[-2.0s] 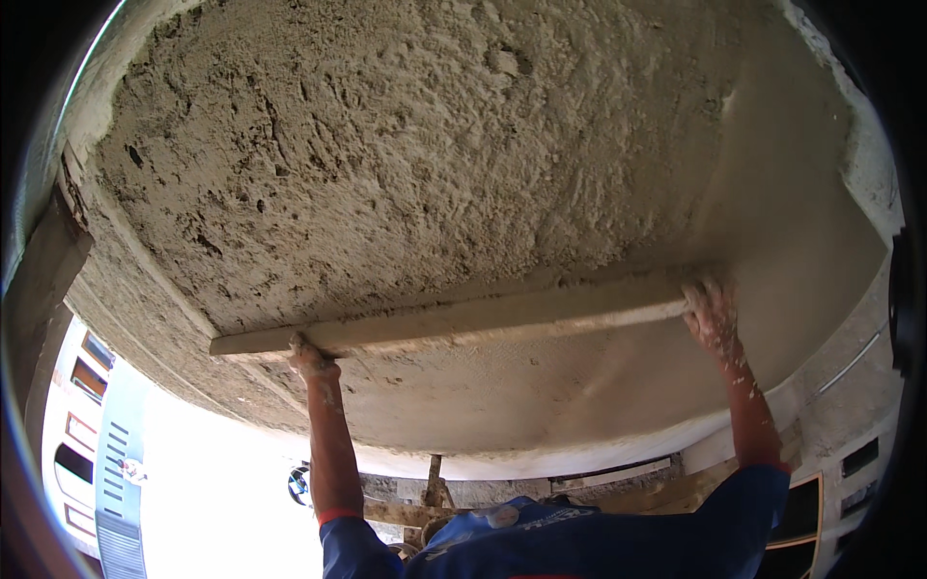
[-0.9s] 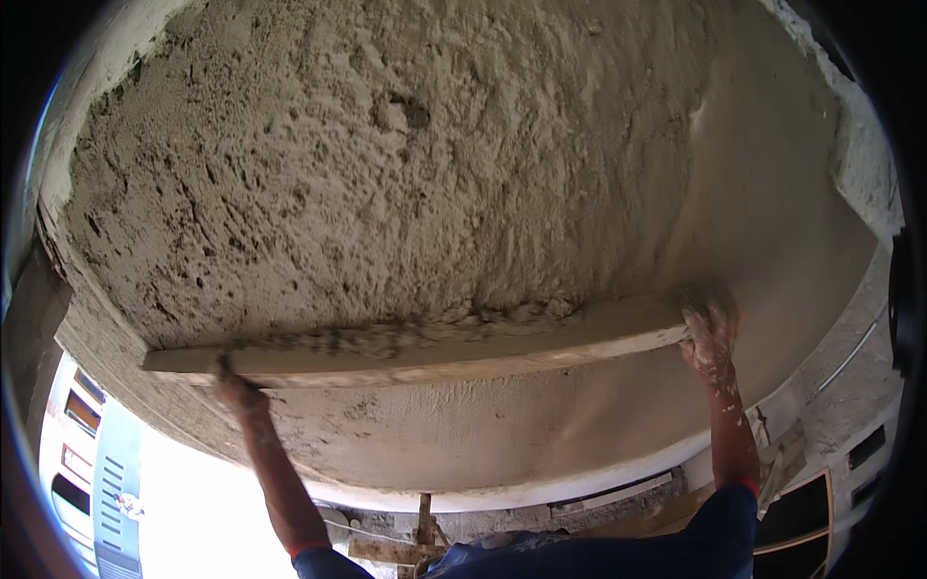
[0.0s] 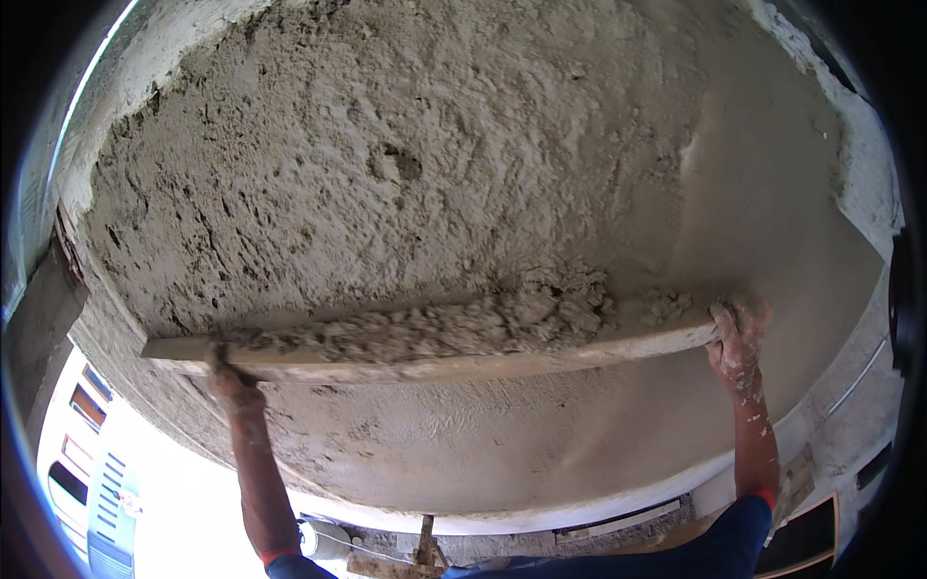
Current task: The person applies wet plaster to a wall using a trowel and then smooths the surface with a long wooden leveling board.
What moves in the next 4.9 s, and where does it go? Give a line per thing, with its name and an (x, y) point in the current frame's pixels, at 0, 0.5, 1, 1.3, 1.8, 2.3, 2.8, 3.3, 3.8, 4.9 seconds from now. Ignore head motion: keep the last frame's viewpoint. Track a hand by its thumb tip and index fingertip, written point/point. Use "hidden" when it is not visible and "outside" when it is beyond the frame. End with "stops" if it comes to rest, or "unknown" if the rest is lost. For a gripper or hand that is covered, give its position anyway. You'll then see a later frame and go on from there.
long wooden leveling board: (435, 352) (357, 257) (415, 317) (373, 272) (304, 202) (315, 242) (436, 509) outside outside outside
left hand: (202, 349)/(215, 334) (134, 284)/(144, 272) (188, 312)/(197, 303) (149, 287)/(153, 284) (111, 264)/(118, 258) (101, 293)/(109, 286) (199, 510)/(201, 498) outside unknown
right hand: (708, 326)/(715, 303) (629, 250)/(620, 189) (715, 303)/(719, 269) (701, 253)/(703, 209) (572, 187)/(548, 106) (632, 238)/(623, 155) (672, 430)/(669, 425) (547, 504)/(524, 510) (451, 574)/(433, 573) (586, 511)/(571, 500)

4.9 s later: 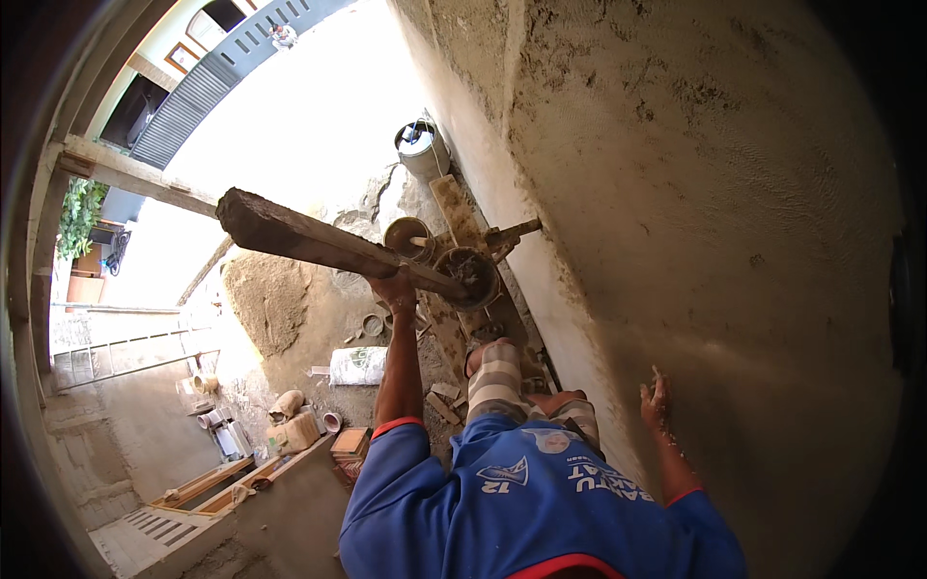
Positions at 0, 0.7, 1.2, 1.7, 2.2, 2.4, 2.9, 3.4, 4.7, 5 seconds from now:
long wooden leveling board: (369, 261) (390, 286) (386, 332) (386, 268) (355, 269) (346, 283) (410, 242) (616, 258) hidden hidden
left hand: (404, 264)/(371, 255) (427, 301)/(420, 291) (426, 325)/(417, 316) (417, 276)/(406, 270) (346, 255)/(303, 244) (291, 279)/(262, 260) (449, 208)/(435, 185) (533, 102)/(547, 98) unknown
right hand: (643, 389)/(654, 368) (550, 339)/(549, 307) (458, 306)/(438, 278) (587, 353)/(590, 354) (502, 297)/(499, 291) (464, 252)/(470, 250) (570, 352)/(590, 320) (669, 464)/(690, 464) unknown

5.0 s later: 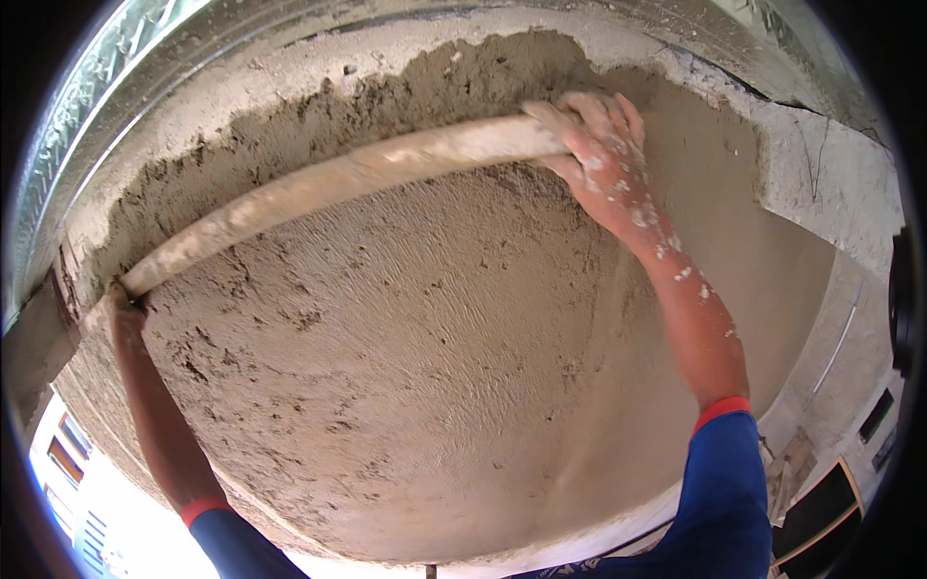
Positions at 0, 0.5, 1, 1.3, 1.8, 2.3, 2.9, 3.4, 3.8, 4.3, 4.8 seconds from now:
long wooden leveling board: (319, 185) (370, 204) (310, 99) (368, 250) (339, 209) (255, 125) (365, 324) (412, 473) (408, 466) (329, 219) (233, 281)
left hand: (111, 272)/(125, 271) (139, 253)/(156, 261) (93, 215)/(104, 221) (135, 282)/(149, 289) (123, 276)/(136, 281) (92, 223)/(101, 224) (145, 358)/(160, 353) (262, 478)/(271, 472) (260, 474)/(266, 467) (105, 285)/(118, 290) (137, 317)/(147, 317)
right hand: (546, 155)/(529, 110) (651, 192)/(649, 150) (558, 87)/(540, 39) (607, 239)/(597, 195) (622, 188)/(602, 139) (541, 69)/(524, 16) (593, 293)/(578, 253) (577, 451)/(569, 442) (576, 446)/(568, 439) (581, 203)/(572, 159) (608, 217)/(586, 195)

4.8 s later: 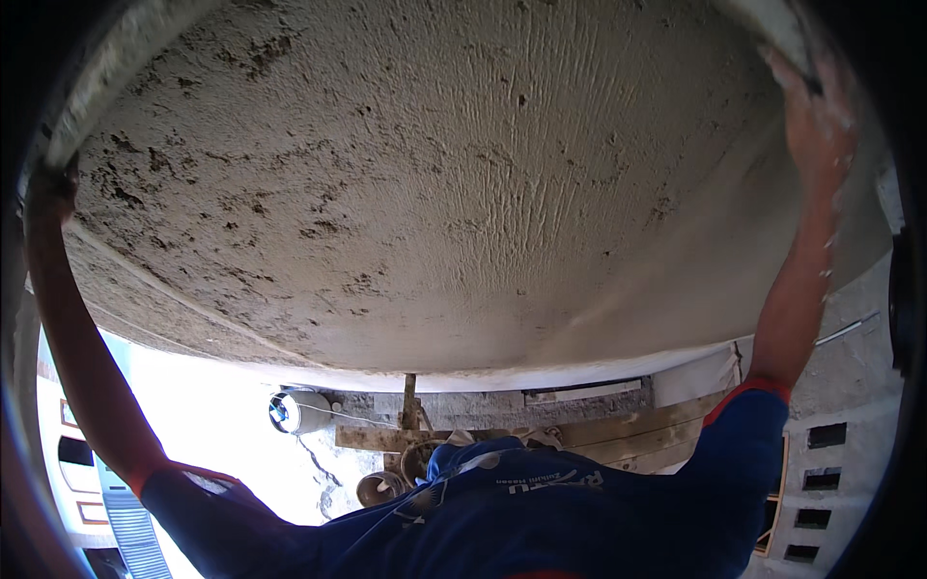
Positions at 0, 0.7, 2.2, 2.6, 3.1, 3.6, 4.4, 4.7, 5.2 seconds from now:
long wooden leveling board: (145, 36) (422, 314) (422, 569) outside (395, 575) (445, 578) (453, 563) outside outside
metal trowel with wooden handle: (382, 488) (382, 488) (382, 488) (382, 488) (382, 488) (382, 488) (378, 491) (384, 490) (421, 507)
left hand: (68, 166)/(80, 158) (249, 321)/(248, 311) outside outside (392, 570)/outside outside outside outside (461, 560)/(447, 568)
right hand: (787, 64)/(778, 24) (579, 319)/(575, 311) (575, 415)/(560, 409) (568, 416)/(554, 408) (529, 421)/(518, 414) (414, 479)/(410, 479) (382, 490)/(383, 487) (391, 481)/(386, 480) (468, 502)/(449, 493)

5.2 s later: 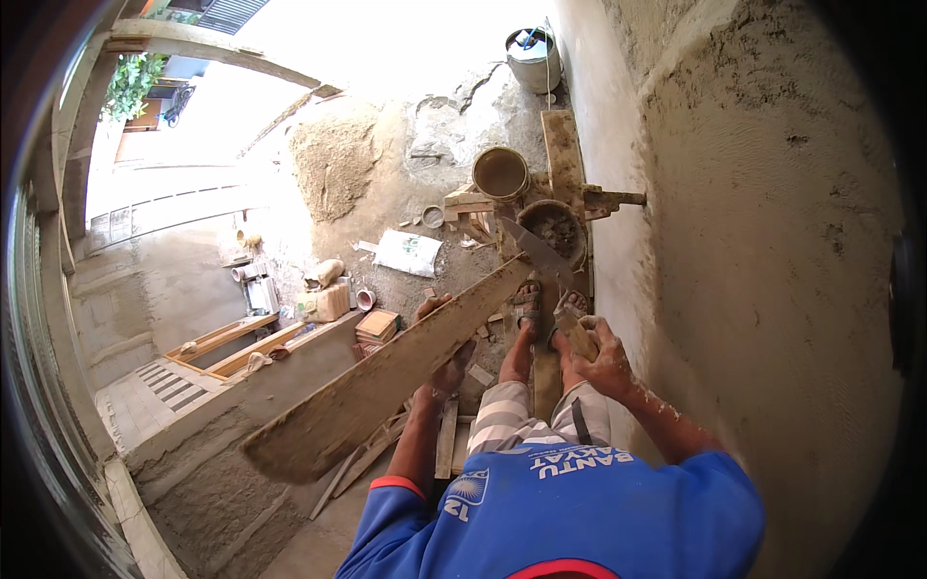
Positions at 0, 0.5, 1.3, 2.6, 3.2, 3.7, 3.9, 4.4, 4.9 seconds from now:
long wooden leveling board: (420, 352) (434, 341) (442, 337) (457, 295) (452, 329) (472, 374) (455, 361) (428, 376) (426, 377)
metal trowel with wooden handle: (558, 282) (508, 407) (547, 252) (538, 266) (579, 250) (540, 242) (548, 236) (562, 333) (553, 271)
left hand: (468, 337)/(449, 317) (491, 341)/(486, 327) (445, 365)/(448, 349) (434, 346)/(350, 320) (473, 361)/(445, 299) (499, 364)/(496, 311) (491, 391)/(490, 343) (441, 405)/(441, 364) (397, 395)/(405, 366)
right hand: (573, 353)/(579, 320) (538, 470)/(541, 425) (547, 279)/(553, 268) (549, 304)/(554, 295) (573, 305)/(578, 270) (515, 334)/(523, 294) (510, 326)/(520, 290) (601, 371)/(588, 324) (579, 301)/(566, 281)

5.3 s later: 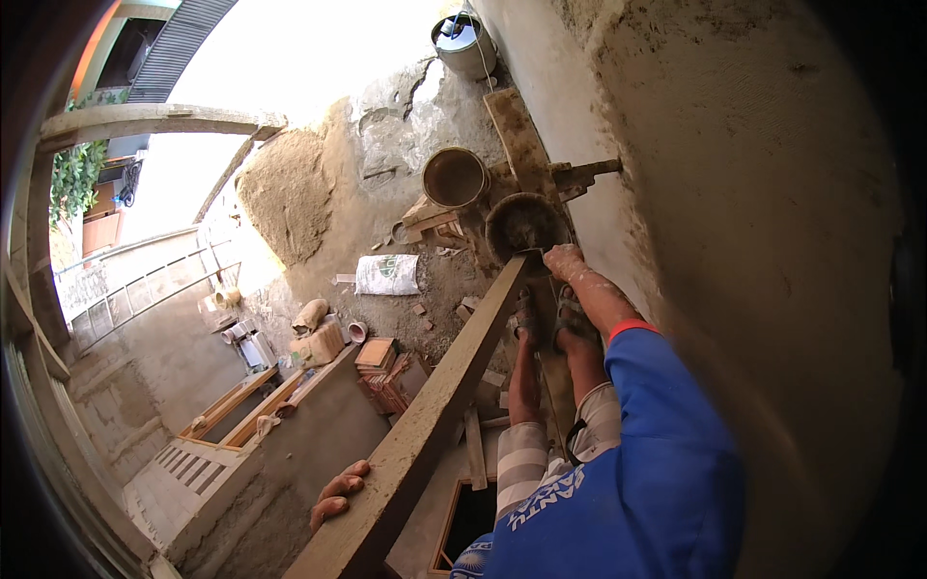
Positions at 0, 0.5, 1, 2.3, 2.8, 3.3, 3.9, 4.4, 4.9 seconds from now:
long wooden leveling board: (420, 427) (411, 382) (414, 325) (412, 318) (434, 294) (435, 290) (432, 290) (430, 296) (421, 313)
metal trowel with wooden handle: (535, 252) (612, 238) (588, 206) (573, 202) (584, 188) (590, 185) (605, 179) (621, 179) (578, 250)
left hand: (358, 526)/(346, 503) (352, 444)/(332, 420) (255, 436)/(245, 414) (231, 392)/(230, 380) (278, 306)/(284, 283) (289, 286)/(293, 259) (300, 279)/(298, 249) (293, 319)/(281, 281) (319, 421)/(313, 345)
right hand: (559, 269)/(555, 263) (619, 269)/(628, 259) (599, 223)/(604, 221) (581, 213)/(585, 215) (591, 207)/(596, 205) (595, 206)/(597, 202) (604, 196)/(609, 196) (622, 201)/(629, 199) (589, 279)/(596, 257)

